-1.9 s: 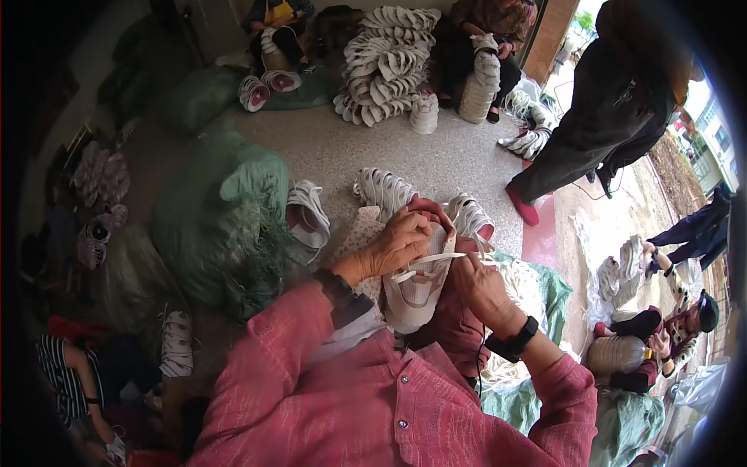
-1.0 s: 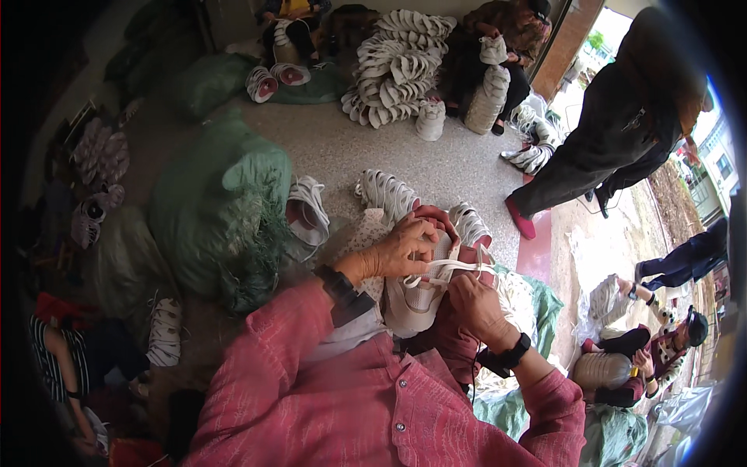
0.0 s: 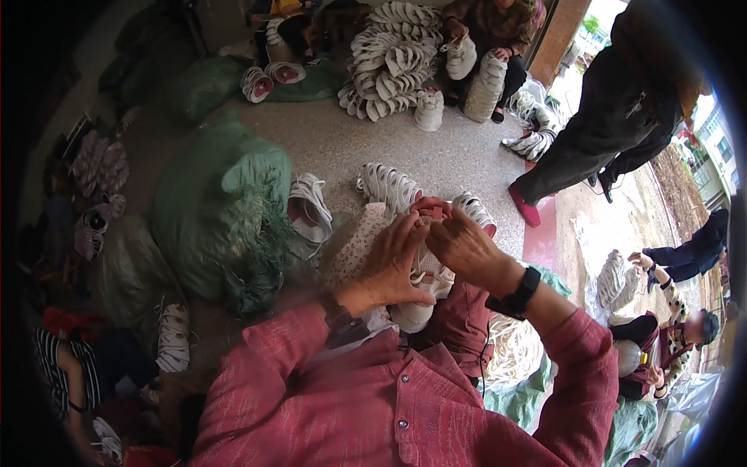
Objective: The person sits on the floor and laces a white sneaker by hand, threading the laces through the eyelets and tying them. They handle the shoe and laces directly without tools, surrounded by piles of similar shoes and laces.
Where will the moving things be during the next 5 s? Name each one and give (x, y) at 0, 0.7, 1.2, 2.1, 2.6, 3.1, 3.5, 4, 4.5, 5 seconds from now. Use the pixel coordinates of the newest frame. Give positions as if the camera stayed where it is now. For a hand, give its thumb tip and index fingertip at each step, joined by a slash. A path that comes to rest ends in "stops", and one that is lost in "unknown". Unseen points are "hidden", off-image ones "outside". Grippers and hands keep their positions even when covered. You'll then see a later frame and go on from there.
white sneaker with pink lining: (421, 273) (431, 265) (430, 268) (428, 268) (430, 267) (426, 273) (422, 266) (438, 280) stops
flat white shoelace: (437, 271) (455, 234) (454, 235) (438, 234) (468, 242) (493, 187) outside (593, 2) (656, 39) (606, 55)
left hand: (428, 296)/(427, 222) (426, 289)/(429, 219) (437, 292)/(436, 218) (428, 295)/(433, 216) (427, 290)/(430, 215) (438, 286)/(446, 219) (434, 275)/(447, 234) (556, 76)/(553, 64) unknown
right hand: (445, 247)/(433, 240) (468, 278)/(461, 270) (463, 269)/(464, 262) (449, 237)/(458, 228) (508, 185)/(499, 184) unknown

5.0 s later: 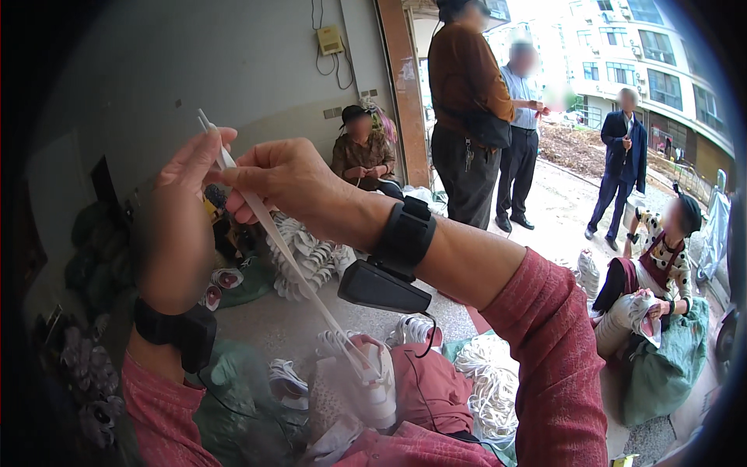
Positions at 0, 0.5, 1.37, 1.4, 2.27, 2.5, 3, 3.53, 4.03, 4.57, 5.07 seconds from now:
flat white shoelace: (292, 266) (292, 267) (298, 265) (298, 266) (304, 270) (305, 271) (305, 269) (297, 264) (290, 246) (301, 246) (307, 267)
left hand: (213, 134)/(229, 136) (205, 129)/(220, 132) (211, 126)/(227, 131) (211, 126)/(228, 130) (218, 128)/(233, 133) (218, 129)/(234, 132) (218, 128)/(233, 131) (219, 119)/(233, 124) (245, 89)/(255, 94) (266, 95)/(261, 98) (255, 99)/(253, 106)
right hand: (231, 173)/(231, 185) (220, 176)/(226, 193) (226, 175)/(232, 191) (226, 175)/(232, 190) (233, 181)/(237, 195) (234, 179)/(238, 195) (232, 181)/(237, 194) (239, 163)/(239, 179) (255, 114)/(250, 132) (268, 105)/(268, 117) (254, 126)/(252, 133)

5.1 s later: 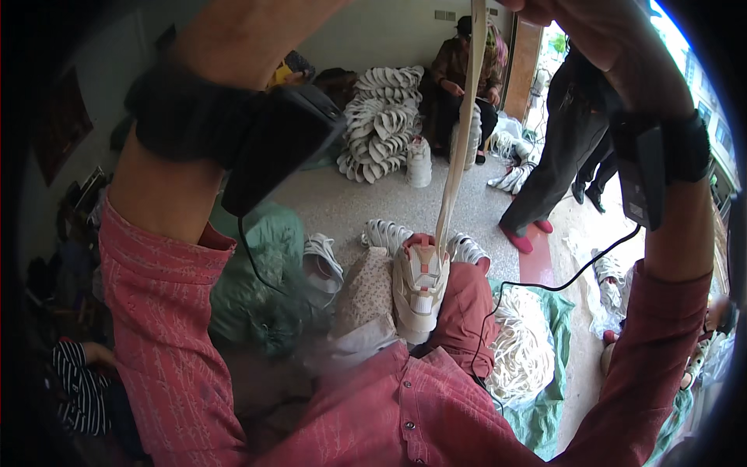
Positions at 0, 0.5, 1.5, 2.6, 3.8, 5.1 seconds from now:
flat white shoelace: (465, 123) (465, 146) (444, 268) (446, 267) (448, 275) (437, 275)
left hand: outside (412, 288)/(413, 283) (400, 276)/(402, 251) (402, 269)/(407, 245) (406, 286)/(413, 248) (430, 301)/(414, 245)
right hand: outside outside (412, 293)/(406, 274) (406, 289)/(407, 281) (473, 255)/(474, 249) (451, 277)/(447, 264)

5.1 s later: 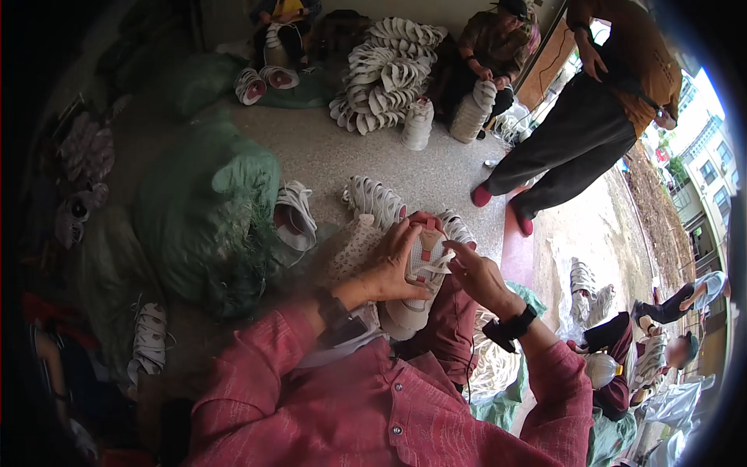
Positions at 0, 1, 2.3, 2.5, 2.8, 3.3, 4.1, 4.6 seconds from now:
white sneaker with pink lining: (416, 278) (419, 280) (468, 331) (468, 331) (468, 331) (426, 287) (421, 277) (417, 283)
flat white shoelace: (438, 266) (459, 251) (538, 211) (547, 204) (564, 175) (671, 165) (443, 253) (437, 247)
left hand: (424, 294)/(418, 225) (422, 265)/(420, 212) (581, 67)/(578, 59) (597, 49)/(593, 44) unknown
right hand: (453, 272)/(452, 256) (453, 201)/(447, 195) (578, 94)/(540, 106) (589, 77)/(546, 82) (611, 20)/(569, 12) unknown

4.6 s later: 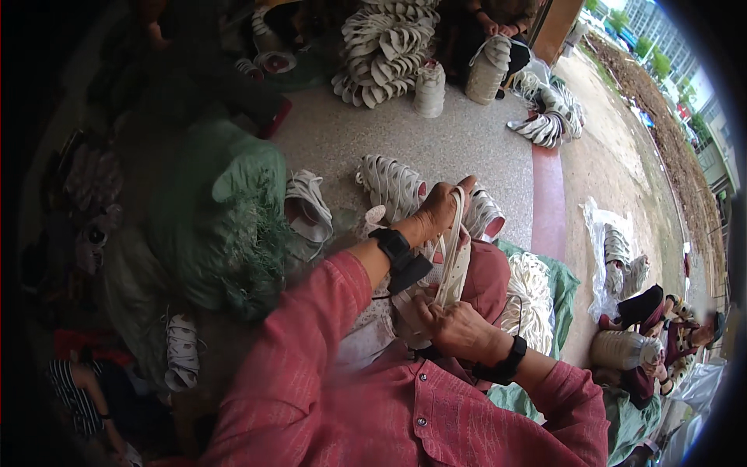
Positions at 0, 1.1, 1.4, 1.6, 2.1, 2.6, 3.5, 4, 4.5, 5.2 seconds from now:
white sneaker with pink lining: (434, 281) (428, 278) (429, 280) (429, 280) (429, 280) (433, 279) (430, 280) (425, 276) (423, 273) (420, 272)
flat white shoelace: (453, 243) (675, 274) (475, 240) (419, 297) (446, 268) (489, 280) (474, 279) (452, 281) (446, 284) (439, 283)
right hand: (434, 331)/(423, 298) (473, 264)/(468, 260) (451, 240)/(441, 233) (560, 221)/(545, 218) (591, 298)/(583, 295) (630, 289)/(629, 276) (521, 252)/(514, 251) (470, 285)/(465, 283) (463, 286)/(458, 289) (455, 282)/(456, 281)

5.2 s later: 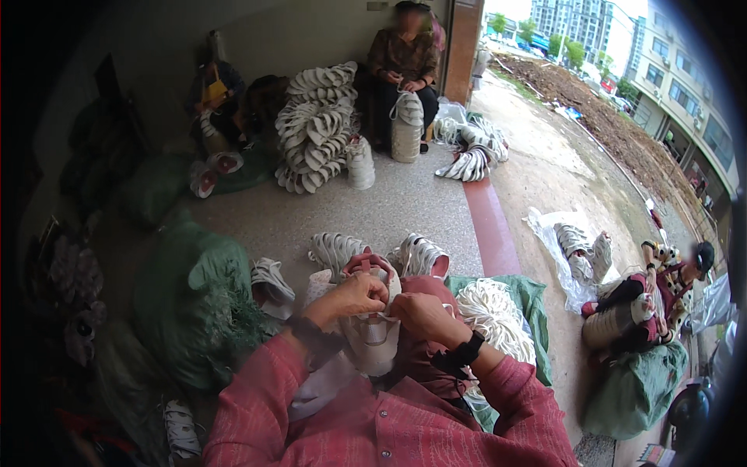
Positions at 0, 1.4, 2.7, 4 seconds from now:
flat white shoelace: (383, 318) (368, 308) (353, 299) (361, 315)
left hand: (382, 308)/(381, 304) (355, 290)/(358, 281) (365, 336)/(351, 301) (164, 348)/(166, 346)
right hand: (394, 312)/(397, 312) (406, 290)/(387, 283) (375, 295)/(377, 289) (522, 319)/(517, 317)

